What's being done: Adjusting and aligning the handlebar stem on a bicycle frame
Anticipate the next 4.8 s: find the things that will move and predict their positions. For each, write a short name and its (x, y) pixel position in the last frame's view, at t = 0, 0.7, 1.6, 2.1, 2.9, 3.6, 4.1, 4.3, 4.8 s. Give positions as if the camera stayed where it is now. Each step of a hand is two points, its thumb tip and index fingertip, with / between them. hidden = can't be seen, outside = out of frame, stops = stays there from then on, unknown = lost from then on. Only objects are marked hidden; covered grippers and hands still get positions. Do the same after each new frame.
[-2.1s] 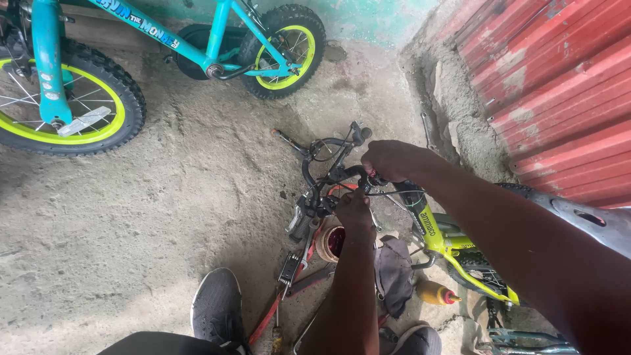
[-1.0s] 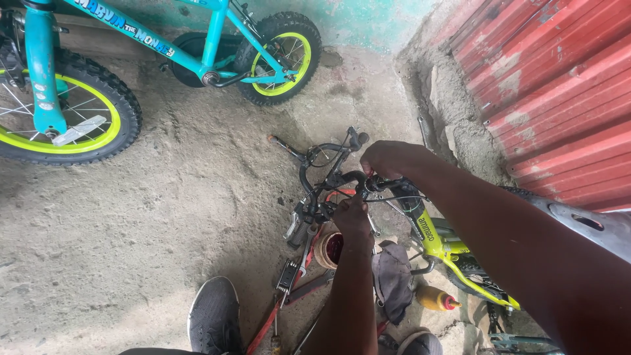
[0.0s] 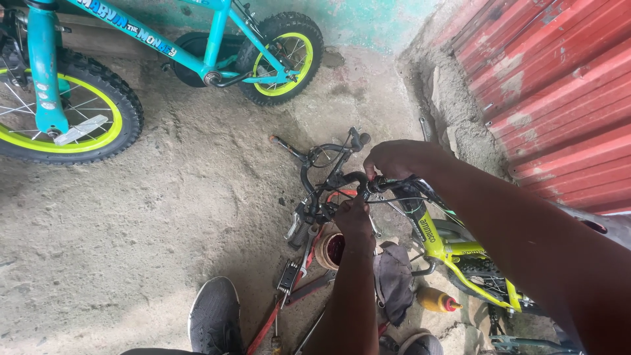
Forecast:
small metal bearing ring: hidden hidden hidden hidden hidden (437, 165) (453, 164) (470, 160) (513, 186)
yellow and black bicycle: (434, 237) (434, 237) (436, 235) (457, 238) (492, 247) stops
left hand: (362, 200)/(359, 204) (362, 200)/(358, 205) (360, 199)/(357, 205) (353, 200)/(351, 203) (421, 160)/(425, 142) (427, 176)/(439, 153) (446, 161)/(454, 154) (464, 157)/(471, 156) (504, 168)/(508, 183)
right hand: (388, 172)/(379, 181) (392, 164)/(377, 183) (387, 133)/(375, 163) (460, 167)/(451, 139) (440, 185)/(452, 139) (441, 181)/(460, 141) (462, 167)/(483, 130) (480, 161)/(497, 127) (534, 168)/(535, 144)

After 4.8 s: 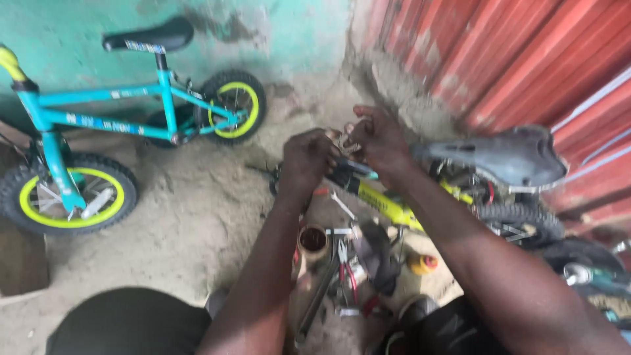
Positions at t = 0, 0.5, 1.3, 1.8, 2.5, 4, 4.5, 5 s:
dark grey rag: (378, 256) (375, 244) (370, 245) (345, 263) (352, 258) (326, 297) (322, 267) (351, 246)
small metal bearing ring: (345, 143) (362, 183) (383, 232) (351, 229) (349, 218) (360, 222) (353, 223) (356, 237)
left hand: (328, 134)/(338, 142) (367, 265)/(371, 265) (368, 233)/(371, 229) (340, 230)/(341, 217) (338, 220)/(341, 219) (301, 308)/(312, 274) (318, 247)/(312, 241) (336, 245)/(340, 233)
right hand: (349, 128)/(355, 111) (375, 218)/(378, 203) (386, 230)/(386, 209) (360, 222)/(360, 189) (357, 219)/(355, 186) (366, 218)/(366, 191) (360, 220)/(361, 195) (360, 228)/(356, 200)

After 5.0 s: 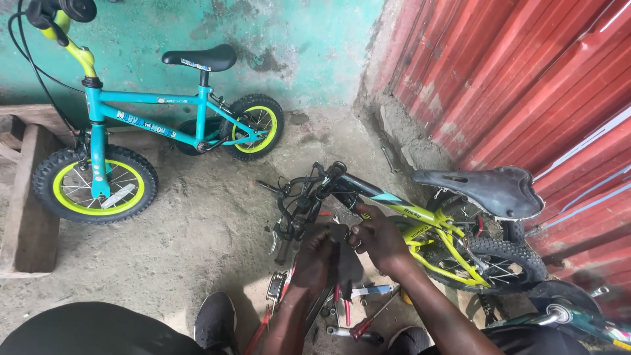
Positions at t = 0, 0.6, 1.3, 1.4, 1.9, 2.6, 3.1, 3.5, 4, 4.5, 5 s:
dark grey rag: (345, 258) (345, 249) (346, 250) (344, 248) (351, 256) (377, 292) (377, 292) (366, 250) (347, 195) (359, 200) (364, 209)
left hand: (334, 246)/(339, 233) (341, 244)/(346, 231) (338, 232)/(340, 223) (335, 233)/(340, 223) (337, 230)/(344, 227) (354, 240)/(353, 242) (352, 277)/(351, 289) (386, 224)/(384, 226) (315, 181)/(326, 167) (315, 192)/(321, 189) (341, 174)/(328, 158)
right hand: (358, 231)/(356, 207) (361, 240)/(354, 209) (357, 227)/(352, 205) (363, 218)/(353, 203) (353, 239)/(372, 198) (369, 172)/(368, 158) (359, 175)/(366, 163) (377, 201)/(375, 197) (369, 195)/(373, 175) (389, 166)/(387, 135) (348, 164)/(359, 134)

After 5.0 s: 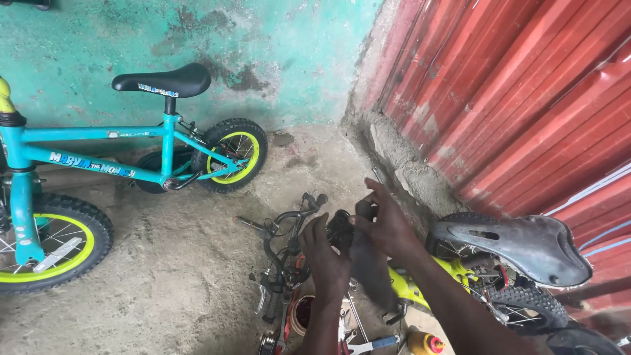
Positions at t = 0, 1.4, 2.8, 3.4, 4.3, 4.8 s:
dark grey rag: (370, 266) (348, 240) (349, 246) (363, 254) (321, 306) (319, 305)
left hand: (347, 234)/(329, 215) (326, 222)/(334, 216) (326, 222)/(333, 216) (347, 248)/(339, 234) (344, 259)/(333, 248) (351, 252)/(321, 234)
right hand: (354, 223)/(365, 183) (349, 227)/(341, 189) (349, 232)/(342, 189) (369, 238)/(378, 202) (356, 232)/(345, 216) (353, 253)/(343, 224)

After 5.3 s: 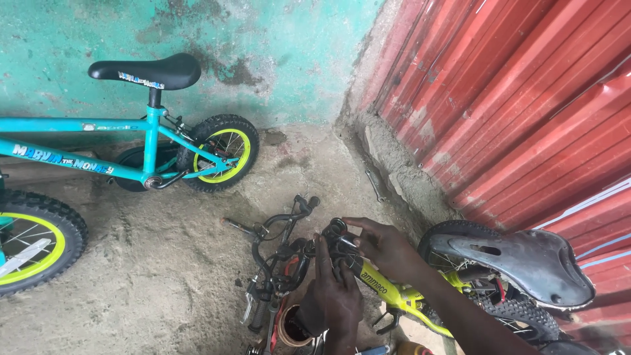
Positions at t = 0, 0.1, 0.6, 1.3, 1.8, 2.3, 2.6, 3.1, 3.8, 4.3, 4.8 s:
dark grey rag: (314, 310) (313, 310) (312, 309) (310, 311) (310, 314) (309, 317) (309, 318) (315, 322) outside outside outside
left hand: (342, 266)/(317, 239) (343, 266)/(318, 240) (343, 265)/(319, 238) (346, 259)/(320, 238) (344, 265)/(318, 238) (343, 266)/(319, 238) (341, 267)/(318, 240) (351, 263)/(354, 262) (315, 294)/(313, 289) (295, 327)/(296, 327) (303, 329)/(305, 307)
right hand: (361, 244)/(345, 220) (359, 245)/(345, 227) (350, 250)/(336, 231) (345, 263)/(335, 232) (355, 243)/(343, 232) (350, 235)/(338, 227) (348, 235)/(335, 216) (382, 209)/(361, 210) (346, 310)/(339, 298) (322, 332)/(310, 310) (307, 322)/(307, 306)

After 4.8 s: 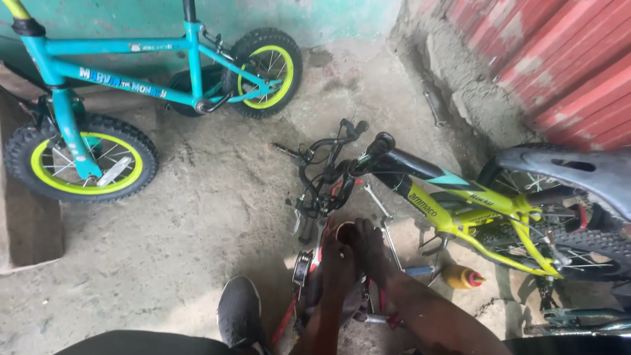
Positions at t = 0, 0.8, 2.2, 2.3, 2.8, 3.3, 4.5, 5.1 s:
left hand: (345, 251)/(347, 230) (341, 195)/(347, 201) (379, 175)/(378, 186) (379, 179)/(378, 186) (381, 179)/(376, 187) (382, 179)/(378, 188) (380, 178)/(371, 151) (381, 176)/(381, 181)
right hand: (348, 246)/(348, 232) (415, 177)/(398, 146) (413, 137)/(402, 116) (422, 144)/(405, 125) (420, 160)/(400, 143) (417, 160)/(396, 138) (408, 137)/(388, 139) (410, 135)/(395, 136)

